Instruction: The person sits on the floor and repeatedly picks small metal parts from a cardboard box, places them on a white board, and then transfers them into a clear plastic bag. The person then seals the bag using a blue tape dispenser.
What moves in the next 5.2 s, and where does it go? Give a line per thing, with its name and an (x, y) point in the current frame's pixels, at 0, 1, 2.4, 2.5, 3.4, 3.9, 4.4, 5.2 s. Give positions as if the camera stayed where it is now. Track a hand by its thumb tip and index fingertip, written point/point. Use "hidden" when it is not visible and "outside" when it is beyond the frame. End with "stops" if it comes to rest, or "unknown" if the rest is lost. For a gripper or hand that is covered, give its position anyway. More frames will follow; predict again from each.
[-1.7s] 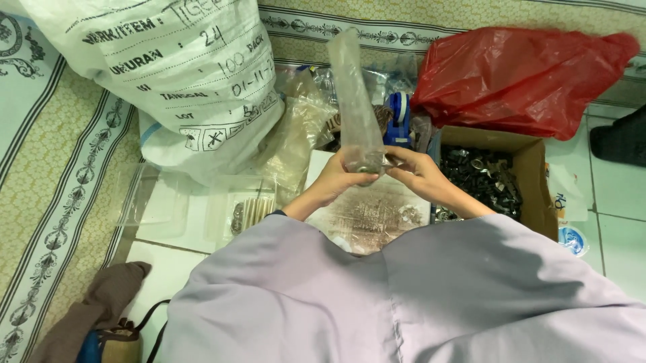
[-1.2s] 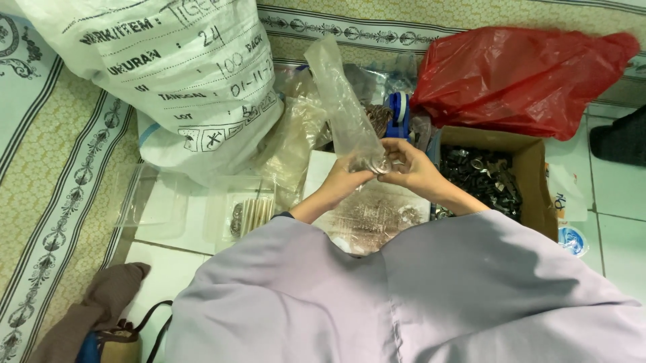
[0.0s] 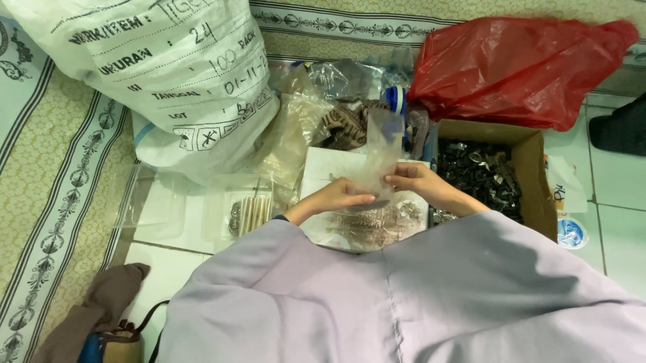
clear plastic bag with metal parts: (376, 166) (377, 181) (383, 175) (381, 178) (369, 200) (367, 196) stops
left hand: (368, 200)/(367, 202) (364, 181)/(358, 175) (380, 187)/(375, 169) (376, 183)/(375, 170) (357, 176)/(364, 174) (358, 160)/(356, 154) (353, 162)/(348, 145) (355, 166)/(354, 161)
right hand: (382, 181)/(377, 177) (398, 174)/(400, 172) (395, 165)/(388, 168) (395, 165)/(388, 168) (390, 176)/(389, 176) (391, 165)/(391, 160) (392, 164)/(390, 159) (392, 155)/(390, 153)

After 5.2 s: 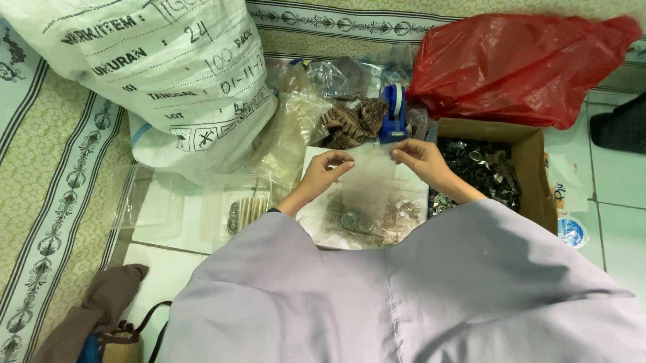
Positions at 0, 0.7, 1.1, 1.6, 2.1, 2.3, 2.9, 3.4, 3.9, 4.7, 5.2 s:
left hand: (355, 163)/(353, 158) (347, 160)/(342, 149) (347, 162)/(349, 156) (341, 160)/(350, 158) (348, 164)/(348, 149) (346, 166)/(351, 160) (348, 169)/(351, 163) (345, 171)/(349, 168) (346, 175)/(351, 170) (348, 181)/(350, 178) (347, 182)/(351, 180)
right hand: (392, 153)/(389, 150) (391, 153)/(389, 147) (394, 163)/(392, 156) (396, 160)/(386, 157) (389, 161)/(386, 156) (389, 164)/(383, 159) (387, 169)/(384, 154) (390, 171)/(383, 167) (387, 174)/(382, 168) (387, 184)/(384, 175) (388, 186)/(385, 184)

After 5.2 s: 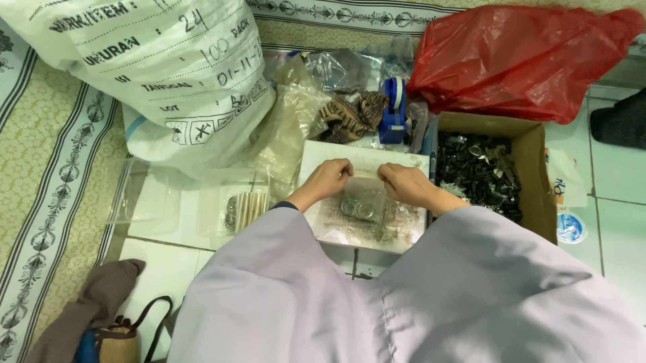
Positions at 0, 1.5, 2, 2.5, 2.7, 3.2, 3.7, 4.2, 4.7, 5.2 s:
clear plastic bag with metal parts: (363, 199) (368, 169) (376, 159) (370, 168) stops
left hand: (346, 176)/(350, 175) (353, 167)/(354, 162) (365, 144)/(377, 147) (363, 150)/(376, 156) (367, 157)/(377, 159) (366, 157)/(372, 157) (372, 155)/(372, 159) (381, 166)/(379, 159) (381, 157)/(378, 155) (381, 160)/(379, 158)
right hand: (388, 181)/(384, 178) (376, 163)/(375, 162) (396, 141)/(393, 136) (402, 149)/(391, 149) (402, 152)/(393, 156) (389, 162)/(384, 148) (387, 163)/(383, 146) (389, 157)/(384, 149) (390, 159)/(383, 150) (384, 159)/(379, 149)

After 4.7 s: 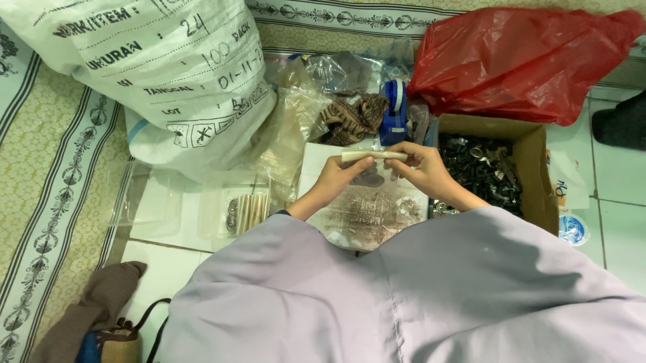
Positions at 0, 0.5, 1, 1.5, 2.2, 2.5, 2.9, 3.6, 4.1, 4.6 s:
clear plastic bag with metal parts: (370, 167) (370, 169) (367, 178) (370, 173) (370, 166) (365, 181) (366, 189) stops
left hand: (380, 160)/(377, 158) (380, 163)/(378, 161) (368, 161)/(376, 164) (371, 163)/(376, 161) (375, 158)/(372, 158) (369, 172)/(367, 173) (367, 183)/(365, 184) stops
right hand: (389, 163)/(382, 154) (383, 162)/(378, 152) (386, 166)/(381, 165) (385, 169)/(381, 161) (384, 158)/(380, 154) (414, 139)/(414, 137) (407, 130)/(410, 130) (400, 130)/(403, 132) (401, 127)/(408, 131) (394, 140)/(405, 143)

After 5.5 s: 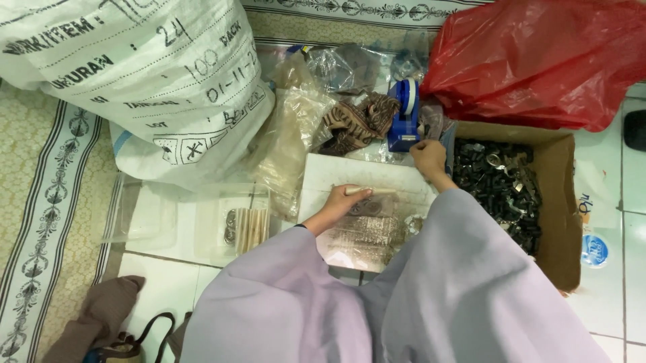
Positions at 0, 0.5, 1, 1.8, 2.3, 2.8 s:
clear plastic bag with metal parts: (369, 200) (358, 170) (359, 182) (358, 180) (301, 193) (237, 211)
strip of clear tape: (413, 144) (386, 157) (366, 168) hidden hidden hidden
left hand: (374, 192)/(370, 192) (358, 163)/(356, 163) (366, 166)/(369, 165) (359, 165)/(365, 163) (306, 195)/(301, 185) (233, 217)/(240, 207)
right hand: (415, 148)/(415, 148) (388, 164)/(387, 157) (368, 171)/(367, 164) (363, 191)/(360, 158) (308, 198)/(305, 186) (237, 208)/(233, 204)

